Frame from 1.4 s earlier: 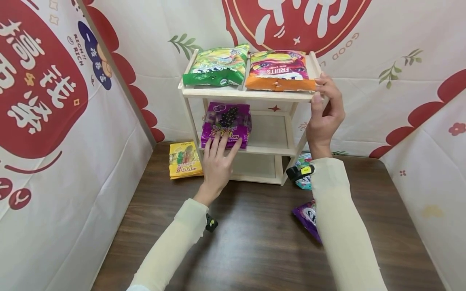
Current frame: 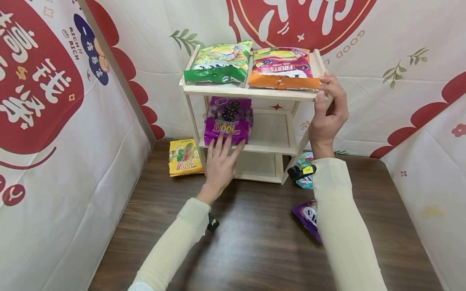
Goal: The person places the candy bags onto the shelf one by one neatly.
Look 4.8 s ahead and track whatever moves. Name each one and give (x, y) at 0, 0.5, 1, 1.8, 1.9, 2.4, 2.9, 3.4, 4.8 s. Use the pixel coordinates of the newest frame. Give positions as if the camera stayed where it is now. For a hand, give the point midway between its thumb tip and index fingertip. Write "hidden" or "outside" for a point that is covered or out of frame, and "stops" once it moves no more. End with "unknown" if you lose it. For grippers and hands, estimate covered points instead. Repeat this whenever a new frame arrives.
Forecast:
left hand: (245, 148) (245, 151) (237, 161) (211, 175) (208, 175) (201, 171) (202, 167) (203, 167) (197, 178)

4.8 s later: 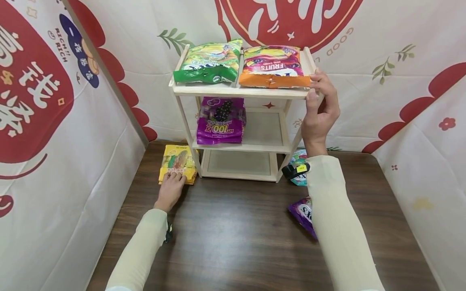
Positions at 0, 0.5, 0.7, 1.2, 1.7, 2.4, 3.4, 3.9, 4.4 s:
yellow Lot 100 mango candy bag: (178, 164) (178, 171) (178, 173) (179, 179) (180, 183) (180, 187) (190, 199) (193, 201) (203, 206)
left hand: (191, 180) (194, 186) (194, 188) (195, 195) (197, 199) (198, 206) (214, 215) (219, 216) (230, 222)

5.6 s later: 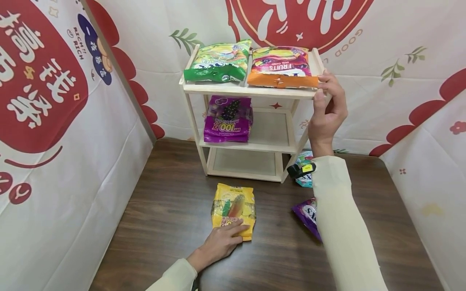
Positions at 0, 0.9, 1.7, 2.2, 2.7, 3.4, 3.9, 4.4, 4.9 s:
yellow Lot 100 mango candy bag: (234, 211) (235, 210) (236, 212) (244, 219) (253, 220) stops
left hand: (250, 241) (236, 214) (231, 206) (239, 212) (247, 212) (250, 213) (247, 211) stops

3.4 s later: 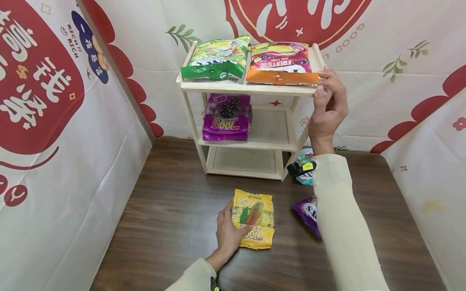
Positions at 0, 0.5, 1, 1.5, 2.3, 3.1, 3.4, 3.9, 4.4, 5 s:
yellow Lot 100 mango candy bag: (253, 219) (251, 218) (252, 218) (250, 217) (255, 221) (254, 198) (259, 190) (262, 169) (270, 148) (273, 140)
left hand: (250, 212) (247, 210) (247, 210) (246, 209) (251, 213) (248, 193) (252, 185) (255, 162) (263, 139) (271, 129)

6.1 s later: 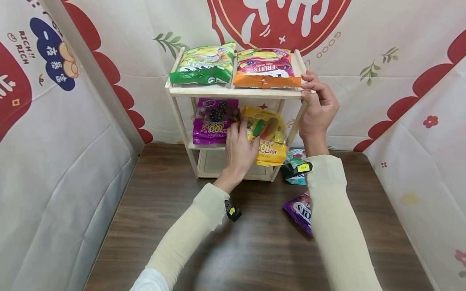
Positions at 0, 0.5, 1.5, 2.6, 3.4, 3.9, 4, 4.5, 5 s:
yellow Lot 100 mango candy bag: (264, 135) (263, 135) (262, 134) (262, 121) stops
left hand: (260, 126) (272, 143) (276, 149) (280, 134) (281, 135) (279, 140) (278, 143) (246, 146) (211, 118)

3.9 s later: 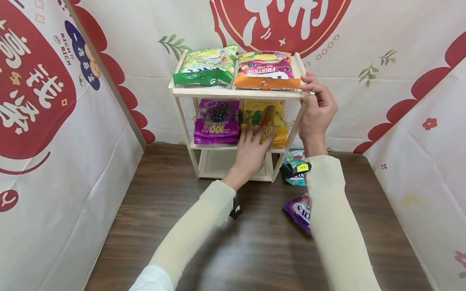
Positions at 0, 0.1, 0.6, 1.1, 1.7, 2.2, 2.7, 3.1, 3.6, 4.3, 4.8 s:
left hand: (278, 140) (277, 144) (246, 146) (213, 118) (210, 102) (216, 94) stops
right hand: (313, 88) (313, 88) (313, 89) (312, 88) (313, 88) (314, 89) (321, 160) (315, 192) (328, 207) (321, 209) (311, 207)

